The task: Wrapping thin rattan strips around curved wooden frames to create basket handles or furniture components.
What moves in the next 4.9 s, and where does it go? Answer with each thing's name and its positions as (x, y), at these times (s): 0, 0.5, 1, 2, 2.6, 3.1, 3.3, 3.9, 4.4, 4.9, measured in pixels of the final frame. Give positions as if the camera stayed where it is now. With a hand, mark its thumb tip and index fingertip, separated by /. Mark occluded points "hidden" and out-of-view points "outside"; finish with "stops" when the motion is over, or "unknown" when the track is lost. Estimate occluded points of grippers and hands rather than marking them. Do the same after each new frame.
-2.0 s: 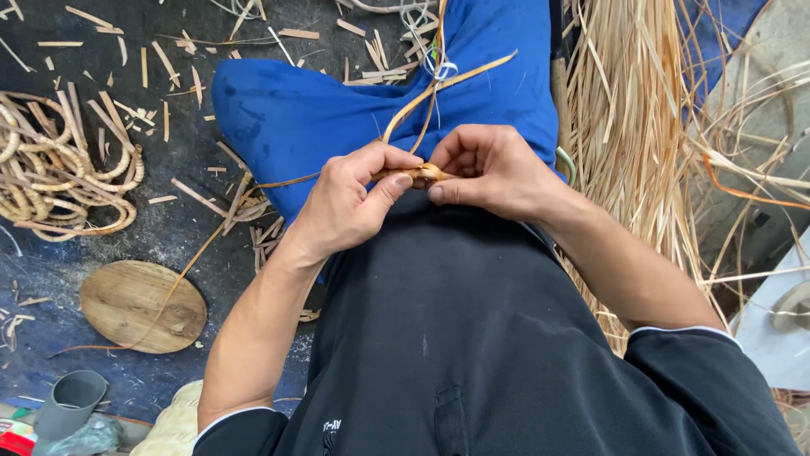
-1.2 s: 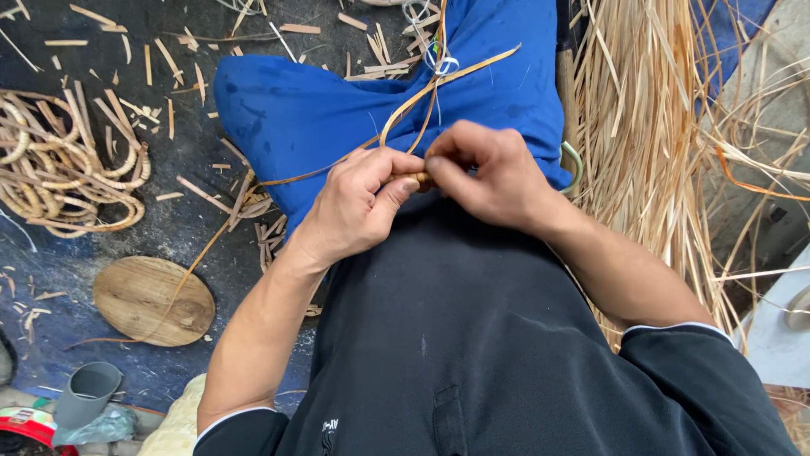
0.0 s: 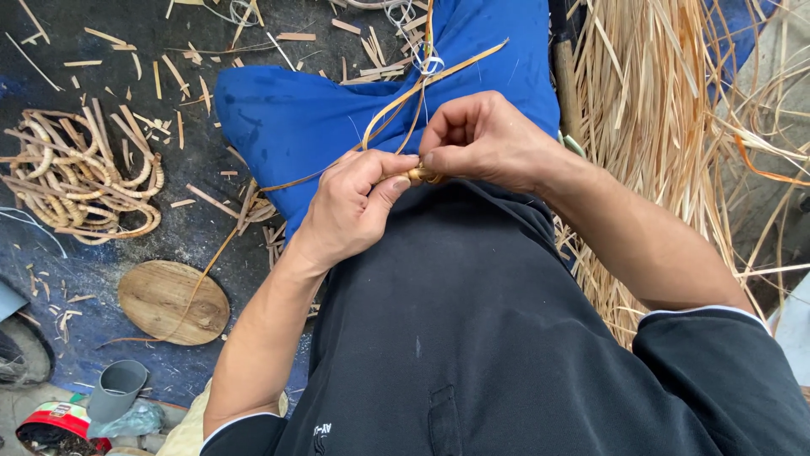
curved rattan-wrapped handle: (419, 175) (404, 171) (400, 169) (408, 172) (407, 163) (410, 161) (413, 170) (420, 175) (404, 179) (411, 186)
left hand: (404, 178)/(409, 162) (398, 171)/(405, 156) (397, 166)/(409, 152) (403, 172)/(408, 158) (401, 163)/(408, 150) (407, 161)/(413, 147) (414, 164)/(418, 149) (414, 175)/(419, 162) (423, 178)/(405, 162) (411, 186)/(405, 170)
right hand: (425, 164)/(424, 163) (418, 172)/(420, 167) (414, 173)/(416, 156) (424, 168)/(431, 165) (421, 168)/(427, 155) (427, 172)/(426, 162) (436, 173)/(428, 155) (439, 165)/(442, 158) (424, 161)/(432, 169) (413, 199)/(431, 193)

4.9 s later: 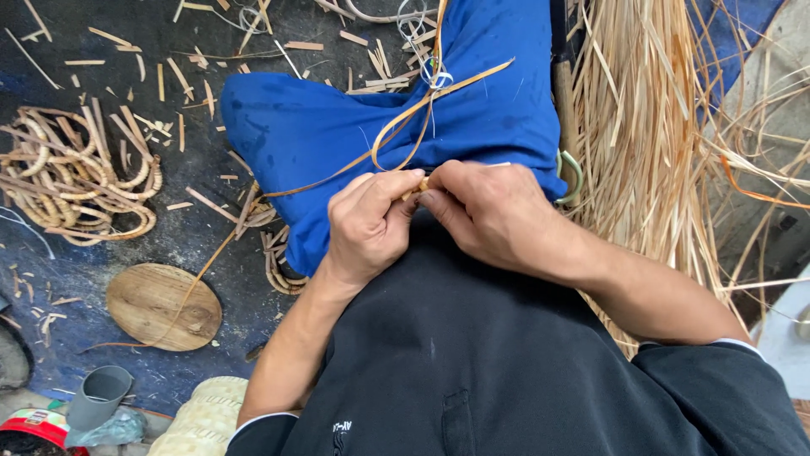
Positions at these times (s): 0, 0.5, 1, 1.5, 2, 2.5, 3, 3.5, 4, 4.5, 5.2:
curved rattan-wrapped handle: (419, 186) (416, 190) (407, 191) (393, 202) (332, 237) (268, 262) (284, 251) (292, 237) (313, 242) (311, 241) (367, 288)
left hand: (418, 186)/(415, 170) (422, 188)/(415, 176) (402, 187)/(402, 174) (387, 216)/(377, 195) (327, 262)/(298, 252) (272, 292)/(228, 311) (292, 252)/(259, 243) (285, 246)/(254, 243) (305, 268)/(282, 250) (321, 268)/(279, 283) (287, 323)/(274, 308)
right hand: (421, 198)/(439, 194) (428, 173)/(434, 192) (417, 183)/(431, 188) (406, 213)/(416, 205) (359, 237)/(351, 223) (322, 257)/(296, 252) (318, 246)/(314, 232) (325, 231)/(315, 228) (335, 234)/(335, 209) (354, 232)/(338, 224) (356, 272)/(364, 270)

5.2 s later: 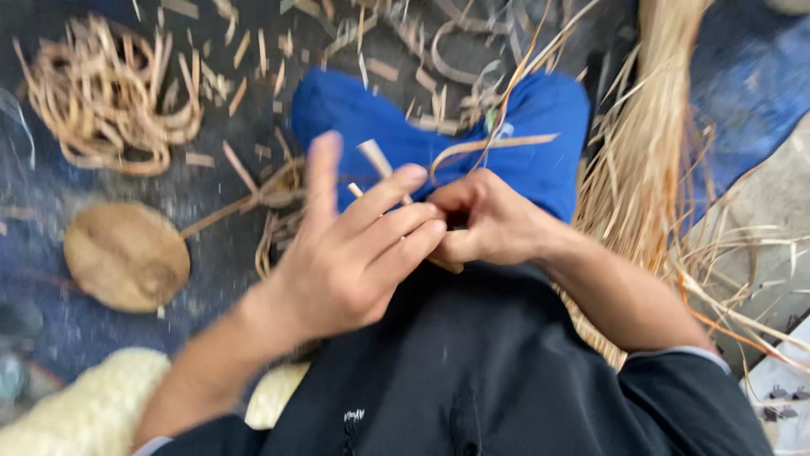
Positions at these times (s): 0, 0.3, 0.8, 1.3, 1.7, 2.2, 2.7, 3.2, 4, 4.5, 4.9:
curved rattan-wrapped handle: (437, 253) (393, 258) (416, 254) (416, 264) (432, 275) (460, 301) (457, 293) (447, 303) (452, 290) (451, 287) (449, 216)
left hand: (406, 236)/(428, 208) (379, 253)/(395, 242) (403, 246)/(416, 234) (393, 257)/(416, 249) (394, 286)/(409, 275) (444, 317)/(434, 300) (451, 299)/(460, 256) (445, 295)/(450, 284) (423, 337)/(424, 315) (447, 291)/(438, 268) (416, 189)/(419, 169)
right hand: (436, 235)/(438, 238) (402, 258)/(406, 261) (432, 250)/(449, 232) (470, 269)/(509, 258) (447, 294)/(477, 273) (468, 354)/(518, 335) (468, 281)/(441, 277) (458, 311)/(431, 292) (457, 361)/(480, 340) (469, 305)/(485, 303) (431, 175)/(434, 200)

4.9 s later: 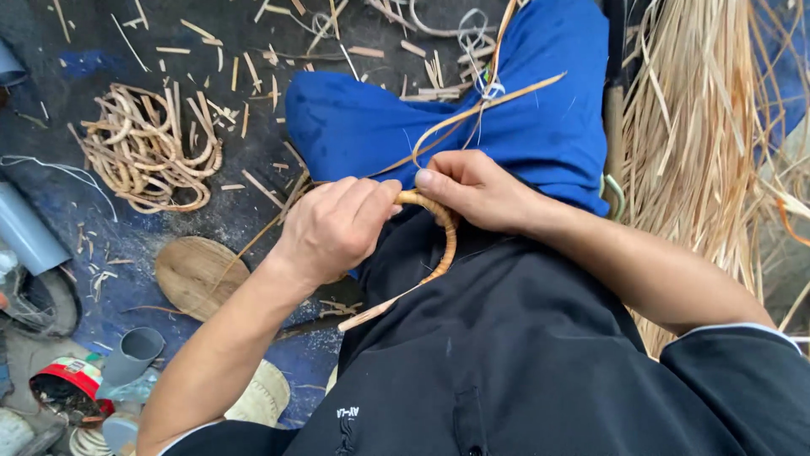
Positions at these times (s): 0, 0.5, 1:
curved rattan-wrapped handle: (444, 222) (504, 357) (452, 314)
left hand: (399, 206)/(395, 188) (451, 335)/(450, 306) (385, 295)/(373, 290)
right hand: (420, 181)/(433, 204) (478, 354)/(511, 346) (509, 282)/(503, 278)

